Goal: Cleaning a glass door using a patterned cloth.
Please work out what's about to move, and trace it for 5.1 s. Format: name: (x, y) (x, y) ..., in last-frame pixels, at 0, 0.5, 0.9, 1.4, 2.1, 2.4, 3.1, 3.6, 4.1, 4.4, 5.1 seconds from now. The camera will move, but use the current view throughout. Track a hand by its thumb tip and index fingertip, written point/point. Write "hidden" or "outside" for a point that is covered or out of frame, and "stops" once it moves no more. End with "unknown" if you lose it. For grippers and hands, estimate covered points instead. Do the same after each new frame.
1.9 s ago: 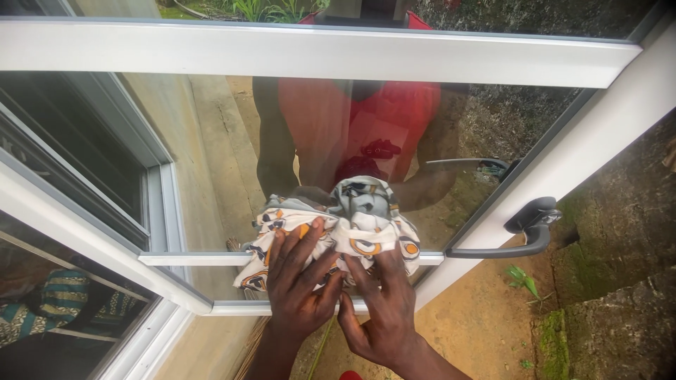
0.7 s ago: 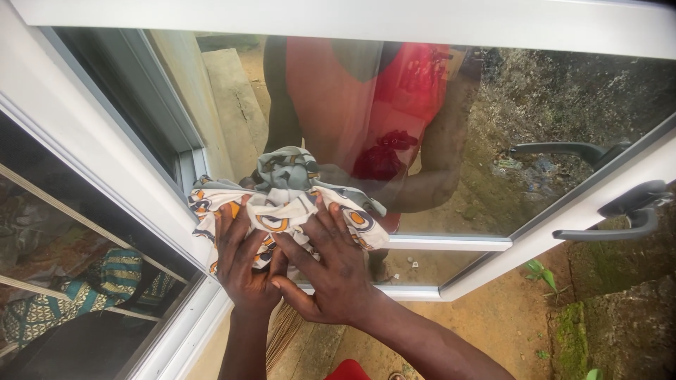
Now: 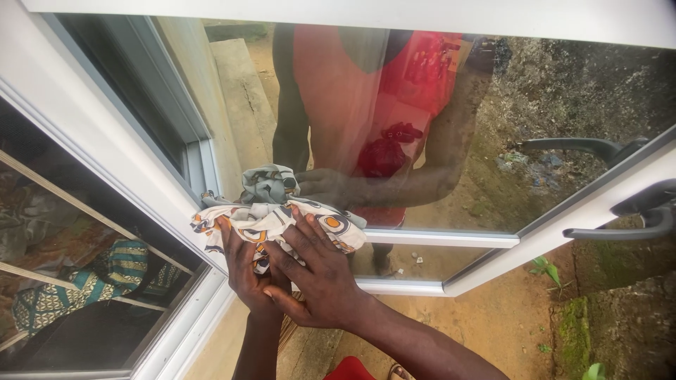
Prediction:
white cloth with orange and navy pattern: (275, 228) (304, 238) (346, 244) (413, 251) (479, 257) (500, 259) (542, 270) (587, 273) (586, 270) (581, 273) (552, 268)
left hand: (279, 246)/(258, 231) (309, 255)/(288, 240) (355, 263)/(333, 247) (421, 268)/(401, 256) (484, 278)/(472, 261) (506, 278)/(497, 263) (547, 289)/(538, 275) (604, 293)/(592, 274) (614, 295)/(602, 274) (607, 298)/(597, 282) (578, 294)/(575, 282)
right hand: (267, 291)/(269, 245) (303, 299)/(304, 255) (350, 302)/(351, 259) (415, 304)/(423, 260) (485, 307)/(500, 266) (510, 304)/(527, 270) (571, 317)/(577, 289) (606, 324)/(614, 283) (607, 319)/(618, 288) (608, 318)/(609, 290) (579, 307)/(582, 286)

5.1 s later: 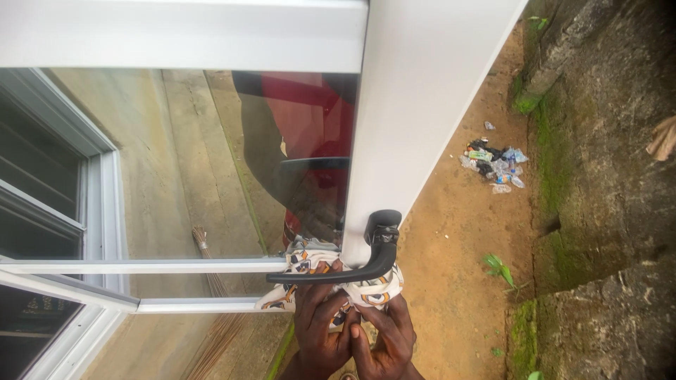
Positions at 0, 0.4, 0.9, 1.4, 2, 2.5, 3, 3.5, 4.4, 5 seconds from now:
white cloth with orange and navy pattern: (333, 279) (335, 273) (324, 272) (275, 260) (195, 251) (126, 251) (62, 258) (44, 250) outside outside
left hand: (354, 308)/(344, 294) (358, 302)/(353, 288) (342, 299)/(339, 284) (287, 287)/(279, 272) (197, 276)/(183, 262) (146, 273)/(126, 258) (93, 268)/(71, 256) (92, 262)/(59, 252) outside outside
right hand: (356, 322)/(360, 299) (362, 318)/(365, 293) (356, 317)/(358, 292) (302, 319)/(302, 286) (213, 317)/(203, 282) (136, 313)/(126, 274) (70, 312)/(54, 275) (46, 305)/(36, 268) outside outside

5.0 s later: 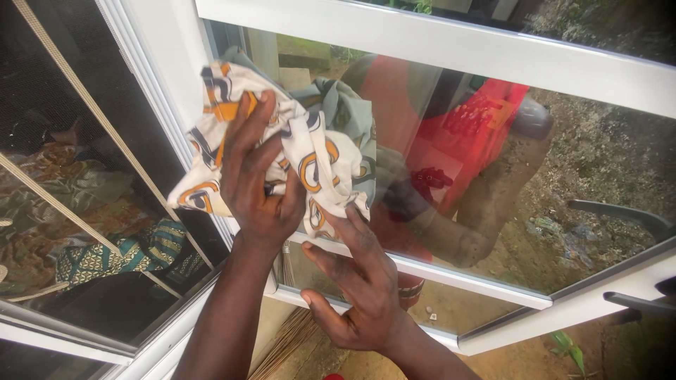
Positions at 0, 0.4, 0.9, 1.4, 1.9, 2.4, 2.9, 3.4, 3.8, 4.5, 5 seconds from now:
white cloth with orange and navy pattern: (277, 153) (275, 130) (316, 158) (387, 185) (424, 187) (448, 181) (465, 188) (519, 186) (547, 166) (533, 162) (524, 176)
left hand: (298, 154)/(285, 132) (299, 118)/(277, 87) (327, 157)/(313, 122) (429, 212)/(389, 150) (464, 196)/(430, 144) (476, 201)/(455, 151) (506, 204)/(467, 156) (540, 204)/(521, 154) (561, 221)/(568, 182) (535, 235)/(488, 218) (527, 230)/(517, 215)
right hand: (307, 292)/(309, 248) (313, 284)/(317, 233) (353, 266)/(383, 211) (420, 262)/(436, 229) (461, 275)/(468, 272) (466, 238)/(493, 261) (475, 263)/(512, 287) (560, 269)/(583, 302) (553, 214)/(552, 248) (545, 204)/(554, 238) (523, 213)/(538, 248)

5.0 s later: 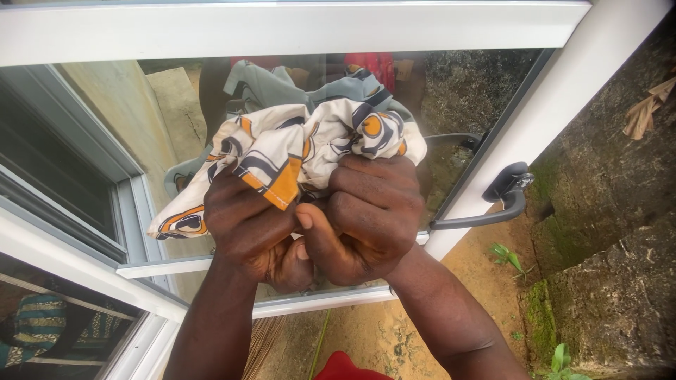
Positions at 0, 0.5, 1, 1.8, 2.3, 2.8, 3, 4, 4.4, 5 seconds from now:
white cloth with orange and navy pattern: (294, 158) (290, 190) (309, 207) (352, 225) (346, 226) (349, 226) (347, 223) (353, 222) (356, 223) (404, 251)
left hand: (298, 226)/(316, 198) (288, 239)/(288, 221) (311, 254)/(311, 225) (330, 301)/(347, 228) (319, 305)/(344, 241) (324, 304)/(352, 237) (328, 307)/(352, 237) (314, 303)/(343, 238) (337, 286)/(356, 231) (408, 266)/(404, 250)
right hand: (301, 203)/(338, 230) (276, 242)/(315, 255) (322, 267)/(341, 271) (342, 374)/(365, 325) (334, 377)/(351, 330) outside/(356, 334) outside/(353, 333) outside/(362, 331) (337, 339)/(372, 308) (432, 304)/(442, 304)

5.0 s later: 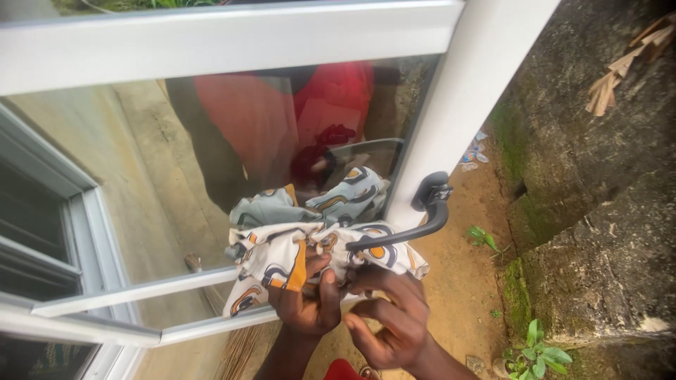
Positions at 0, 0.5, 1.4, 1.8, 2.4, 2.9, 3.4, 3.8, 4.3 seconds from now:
white cloth with orange and navy pattern: (319, 259) (341, 264) (274, 290) (214, 305) (122, 331) (117, 334) (205, 306) (277, 292) (333, 287)
left hand: (327, 273)/(322, 257) (348, 291)/(347, 265) (271, 301)/(269, 291) (207, 316)/(202, 309) (121, 347)/(100, 336) (121, 339)/(102, 336) (205, 311)/(190, 308) (275, 301)/(264, 295) (341, 311)/(323, 294)
right hand: (343, 313)/(355, 310) (350, 315)/(370, 279) (309, 319)/(303, 295) (244, 341)/(233, 313) outside/(128, 353) outside/(125, 354) (244, 362)/(222, 320) (312, 344)/(297, 307) (382, 350)/(362, 302)

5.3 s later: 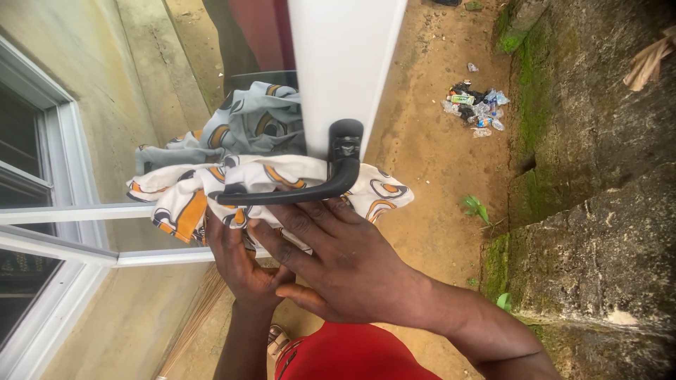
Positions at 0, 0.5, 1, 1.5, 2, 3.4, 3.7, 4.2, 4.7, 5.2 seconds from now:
white cloth with orange and navy pattern: (269, 195) (212, 179) (156, 160) (149, 95) (129, 63) (54, 95) (3, 110) outside outside outside
left hand: (296, 239)/(238, 204) (253, 221)/(197, 184) (203, 195)/(165, 159) (196, 171)/(134, 106) (217, 139)/(114, 73) (131, 169)/(6, 114) (86, 177)/outside (10, 196)/outside outside outside
right hand: (283, 301)/(256, 225) (215, 289)/(205, 211) (158, 335)/(142, 245) (196, 281)/(190, 189) (289, 276)/(247, 150) (257, 250)/(194, 136) (177, 264)/(144, 150) (67, 268)/(42, 166) outside outside

